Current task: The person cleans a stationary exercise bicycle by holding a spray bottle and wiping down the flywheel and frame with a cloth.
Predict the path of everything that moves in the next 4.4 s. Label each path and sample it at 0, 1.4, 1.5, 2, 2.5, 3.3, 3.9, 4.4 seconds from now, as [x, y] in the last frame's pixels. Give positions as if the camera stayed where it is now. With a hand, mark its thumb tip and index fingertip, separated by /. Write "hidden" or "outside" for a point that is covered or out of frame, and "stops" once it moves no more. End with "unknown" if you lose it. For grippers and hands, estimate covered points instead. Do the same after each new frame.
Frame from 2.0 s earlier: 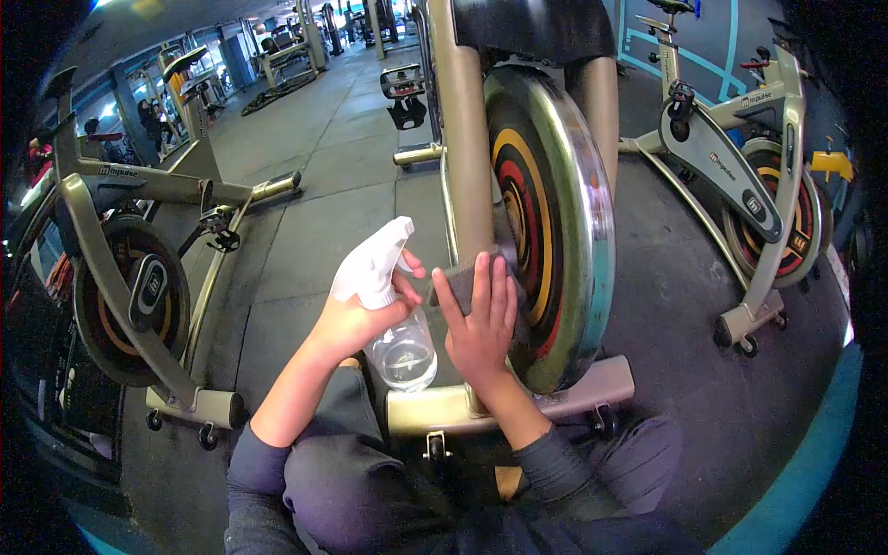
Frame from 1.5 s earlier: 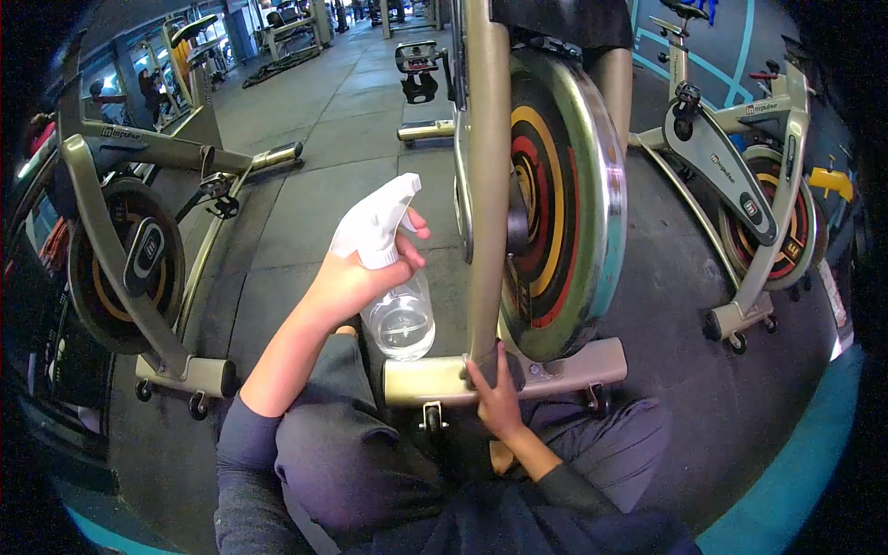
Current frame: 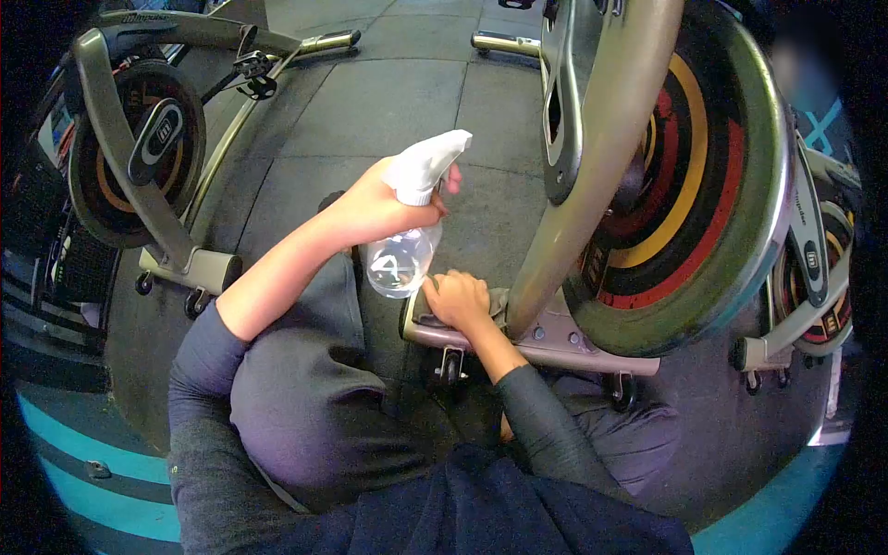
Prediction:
clear spray bottle with white trigger head: [409, 222] [376, 305] [377, 302] [395, 292] [398, 289] [390, 285] [375, 286] [371, 286]
dark grey cleaning cloth: [472, 304] [463, 327] [463, 327] [487, 308] [463, 322] [452, 315] [455, 304] [477, 301]
left hand: [430, 217]/[460, 152] [395, 329]/[432, 309] [397, 328]/[434, 309] [411, 317]/[452, 299] [417, 315]/[456, 294] [406, 309]/[454, 288] [390, 309]/[438, 288] [389, 311]/[437, 286]
right hand: [422, 282]/[438, 283] [439, 343]/[432, 314] [434, 342]/[430, 313] [418, 290]/[431, 289] [434, 312]/[442, 297] [407, 328]/[410, 301] [392, 327]/[392, 310] [409, 287]/[417, 270]

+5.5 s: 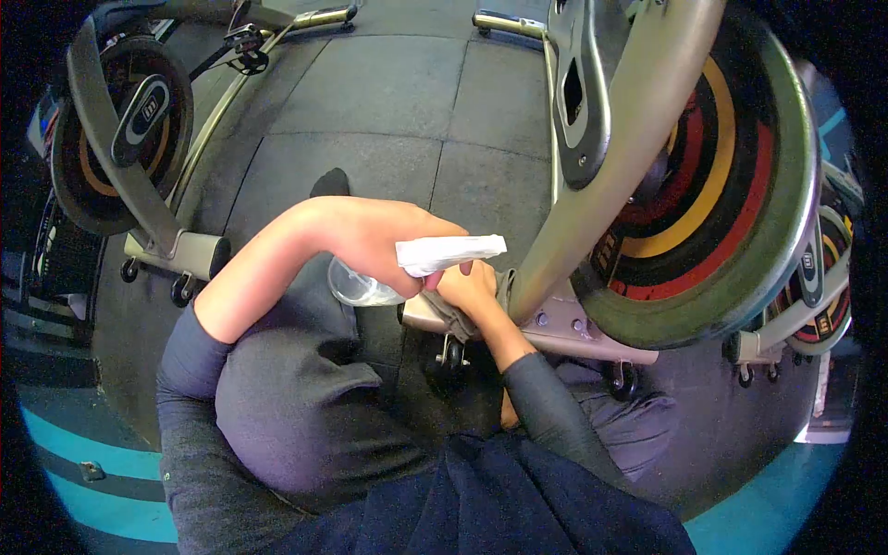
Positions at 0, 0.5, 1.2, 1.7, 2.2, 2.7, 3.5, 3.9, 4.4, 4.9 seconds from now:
clear spray bottle with white trigger head: [397, 269] [390, 274] [394, 269] [385, 272] [387, 270] [392, 269] [396, 270] [398, 274] [436, 328] [472, 389]
dark grey cleaning cloth: [469, 305] [457, 301] [451, 295] [446, 304] [450, 305] [453, 297] [453, 295] [445, 311] [451, 328] [538, 371]
left hand: [414, 296]/[468, 270] [408, 300]/[463, 275] [415, 295]/[473, 268] [406, 297]/[462, 269] [407, 299]/[467, 272] [410, 296]/[468, 271] [415, 300]/[478, 273] [418, 301]/[479, 276] [456, 361]/[516, 339] [484, 419]/[530, 399]
right hand: [433, 258]/[445, 264] [452, 312]/[462, 288] [444, 261]/[453, 268] [443, 281]/[452, 264] [431, 288]/[442, 267] [423, 255]/[434, 258] [446, 257]/[460, 265] [443, 283]/[457, 270] [441, 289]/[459, 274] [471, 338]/[471, 313]

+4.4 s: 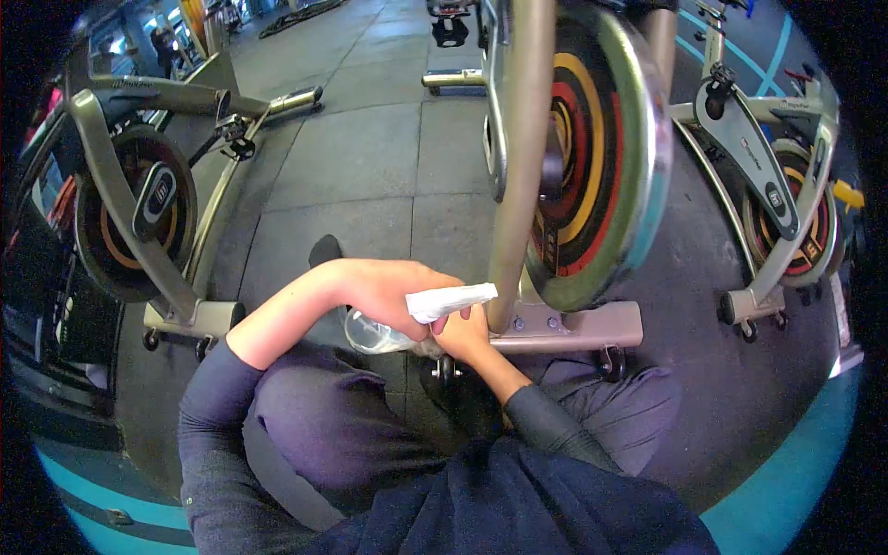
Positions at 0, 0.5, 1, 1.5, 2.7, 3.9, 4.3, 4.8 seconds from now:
clear spray bottle with white trigger head: [405, 316] [441, 359] [456, 360] [461, 345] [464, 343] [474, 343] [468, 344] [478, 341]
dark grey cleaning cloth: [441, 347] [520, 365] [612, 381] [613, 363] [537, 314] [530, 320] [539, 324] [528, 304]
left hand: [424, 339]/[468, 317] [456, 384]/[494, 366] [471, 381]/[495, 365] [478, 361]/[497, 342] [477, 363]/[504, 346] [492, 366]/[521, 349] [482, 366]/[520, 347] [492, 365]/[525, 348]
right hand: [426, 315]/[440, 301] [457, 350]/[454, 328] [600, 354]/[605, 339] [608, 331]/[618, 332] [492, 350]/[523, 294] [499, 363]/[524, 293] [501, 379]/[526, 306] [494, 352]/[516, 279]

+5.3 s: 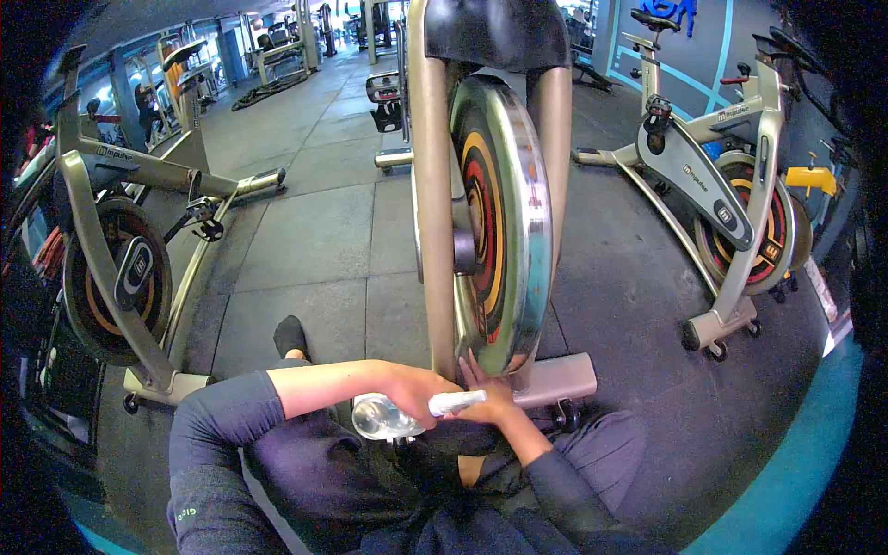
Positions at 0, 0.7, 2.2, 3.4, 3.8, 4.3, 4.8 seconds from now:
dark grey cleaning cloth: [479, 364] [476, 368] hidden [487, 393] stops
left hand: [425, 428]/[459, 414] [426, 429]/[457, 412] [422, 424]/[448, 406] [412, 420]/[434, 405] [414, 414]/[440, 398] stops
right hand: [445, 419]/[462, 356] [442, 422]/[463, 358] [453, 352]/[454, 326] [452, 455]/[468, 438] [443, 540]/[455, 525] [475, 534]/[457, 523] [450, 516]/[458, 505]

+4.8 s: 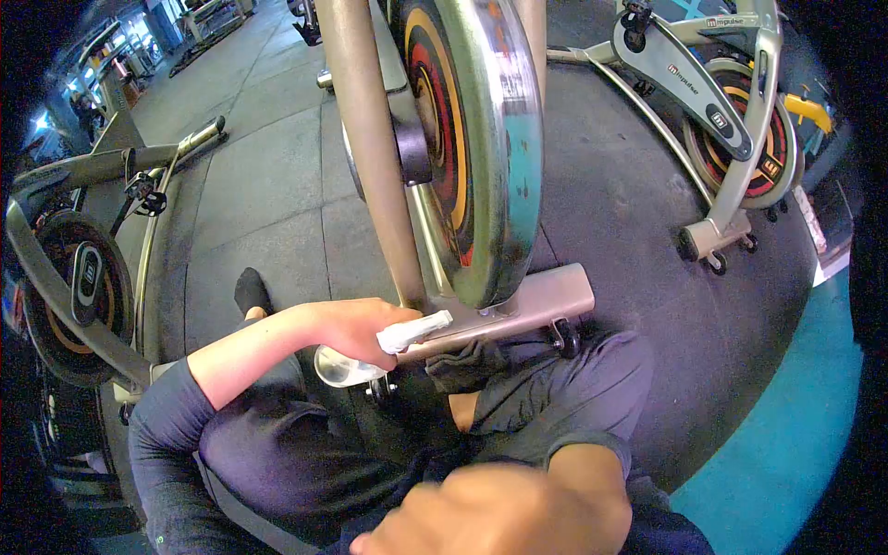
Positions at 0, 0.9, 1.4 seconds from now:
dark grey cleaning cloth: [465, 366] [481, 331] [485, 314]
right hand: [435, 537]/[441, 532] [481, 324]/[480, 317] [449, 318]/[453, 294]

